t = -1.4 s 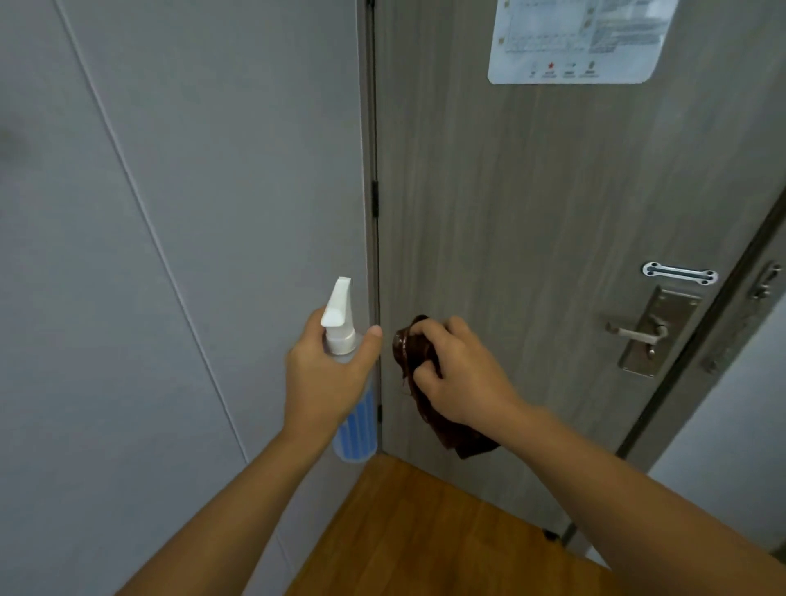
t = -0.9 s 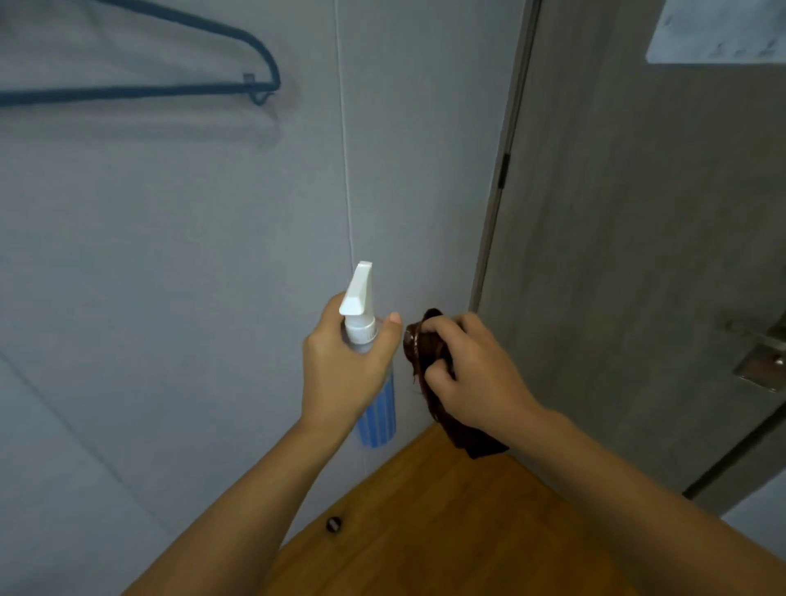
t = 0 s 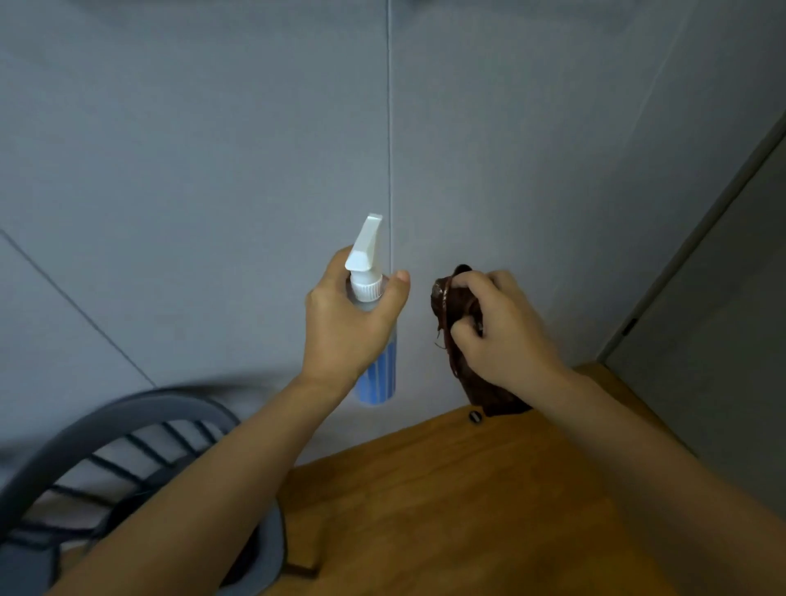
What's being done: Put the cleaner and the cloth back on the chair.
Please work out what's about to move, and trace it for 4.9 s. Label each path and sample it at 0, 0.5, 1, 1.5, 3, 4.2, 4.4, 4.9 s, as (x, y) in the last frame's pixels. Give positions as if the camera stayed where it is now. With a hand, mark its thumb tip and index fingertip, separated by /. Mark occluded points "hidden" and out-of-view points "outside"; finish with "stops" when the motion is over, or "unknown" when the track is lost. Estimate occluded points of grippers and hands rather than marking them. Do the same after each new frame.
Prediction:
spray bottle with blue cleaner: (371, 317) (163, 405) outside outside (93, 502) (100, 497) stops
dark brown cloth: (465, 342) (288, 381) (72, 480) outside (143, 512) (154, 539) (163, 547) (169, 536)
left hand: (400, 271)/(380, 264) (186, 339)/(155, 343) outside outside (111, 497)/(83, 481) (159, 503)/(163, 506) (162, 537)/(163, 534) (165, 551)/(153, 513)
right hand: (460, 314)/(452, 278) (273, 355)/(250, 316) (63, 450)/(40, 410) outside (148, 500)/(144, 480) (165, 550)/(146, 522) (180, 558)/(166, 533) (185, 545)/(193, 511)

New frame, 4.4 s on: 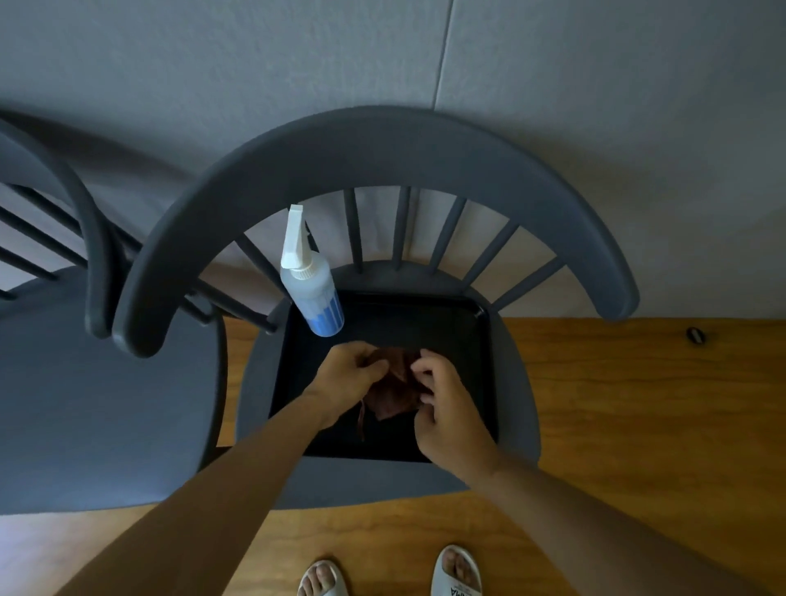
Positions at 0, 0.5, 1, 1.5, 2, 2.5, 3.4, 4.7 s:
dark brown cloth: (394, 383) (395, 369) (399, 384) (418, 321) (408, 366) (414, 382) (413, 381) (423, 325)
left hand: (384, 365)/(388, 362) (395, 388)/(373, 328) (373, 365)/(369, 352) (369, 321)/(373, 312) (359, 394)/(380, 371) (378, 358)/(362, 316) (385, 361)/(370, 360) (409, 347)/(394, 301)
right hand: (422, 409)/(408, 369) (416, 388)/(422, 344) (425, 358)/(430, 355) (460, 291)/(448, 275) (456, 383)/(445, 366) (457, 368)/(464, 350) (442, 381)/(453, 370) (439, 344)/(444, 314)

